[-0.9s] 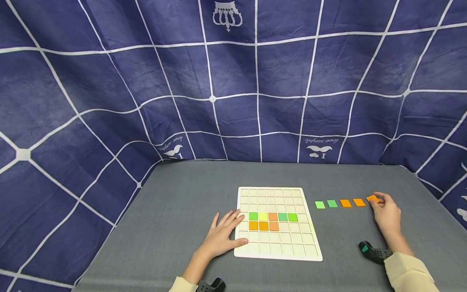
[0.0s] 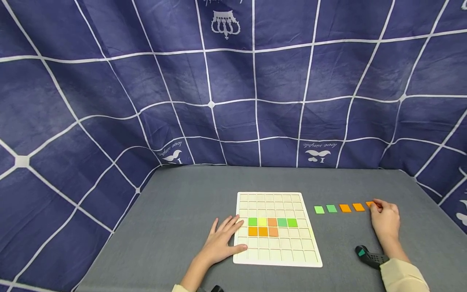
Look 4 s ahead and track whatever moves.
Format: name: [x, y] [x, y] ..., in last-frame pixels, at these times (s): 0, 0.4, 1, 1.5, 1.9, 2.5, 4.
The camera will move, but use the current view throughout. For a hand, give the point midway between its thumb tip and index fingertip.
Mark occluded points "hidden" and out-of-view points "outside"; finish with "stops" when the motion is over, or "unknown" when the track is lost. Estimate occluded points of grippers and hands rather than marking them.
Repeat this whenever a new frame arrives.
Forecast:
right hand: [379, 205] [386, 203] [383, 198] [354, 197] [320, 203] [292, 221] [291, 224]

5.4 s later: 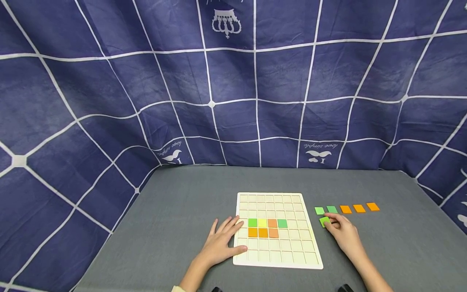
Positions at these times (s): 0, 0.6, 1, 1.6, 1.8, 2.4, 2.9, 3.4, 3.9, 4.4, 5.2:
mint green square tile: [282, 223] [282, 223] [282, 223] [282, 223] [283, 223] [283, 222] [283, 222] [283, 222] [287, 217] [322, 217] [337, 224]
right hand: [325, 221] [323, 223] [327, 217] [286, 218] [276, 218] [278, 223] [279, 224] [279, 226] [283, 220] [321, 218] [338, 223]

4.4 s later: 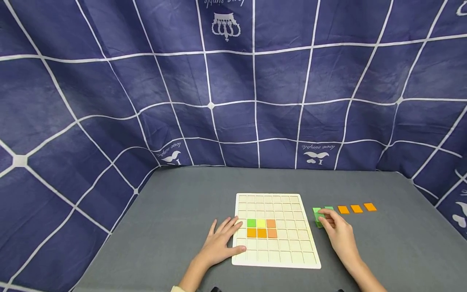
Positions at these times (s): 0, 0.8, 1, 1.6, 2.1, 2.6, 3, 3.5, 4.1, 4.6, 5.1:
mint green square tile: [320, 217] [335, 224] stops
peach square tile: [271, 223] [271, 223] [271, 223] [271, 223] [271, 223] [271, 223] [271, 223] [271, 223] [272, 220] [291, 218] [332, 219]
right hand: [319, 217] [336, 223] [337, 223] [339, 219] [304, 221] [271, 221] [270, 225] [270, 225] [271, 221] [288, 219] [331, 217]

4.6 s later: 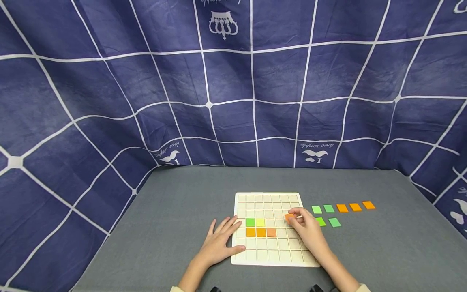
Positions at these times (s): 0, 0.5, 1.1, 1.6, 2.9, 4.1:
peach square tile: [290, 217] [331, 218] [347, 221] stops
right hand: [288, 218] [330, 215] [350, 219] [350, 219] [311, 216] [258, 225]

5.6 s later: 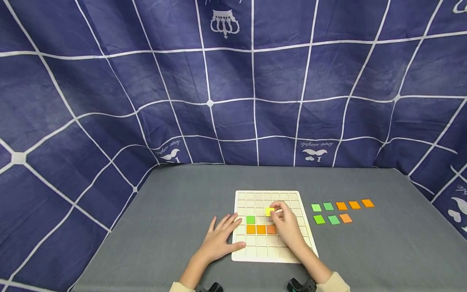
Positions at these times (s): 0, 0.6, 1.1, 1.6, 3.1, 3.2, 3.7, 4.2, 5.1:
yellow square tile: [270, 212] [303, 214] [334, 211] [358, 212] [361, 219] [360, 219] hidden hidden [362, 219]
right hand: [269, 212] [302, 214] [336, 210] [363, 212] [367, 220] [368, 220] [360, 213] [335, 212] [256, 220]

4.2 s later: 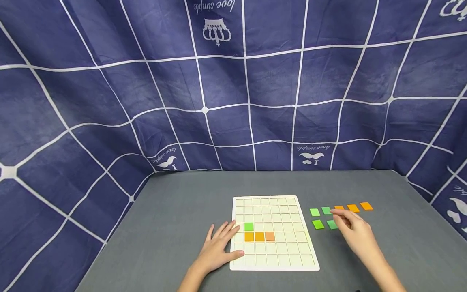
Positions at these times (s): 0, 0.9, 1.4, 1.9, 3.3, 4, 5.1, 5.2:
bright green square tile: [249, 227] [249, 227] [249, 227] [249, 226] [249, 227] [252, 225] [304, 225] [311, 225]
right hand: [332, 216] [254, 226] [250, 229] [249, 228] [247, 230] [251, 226] [306, 227] [312, 226]

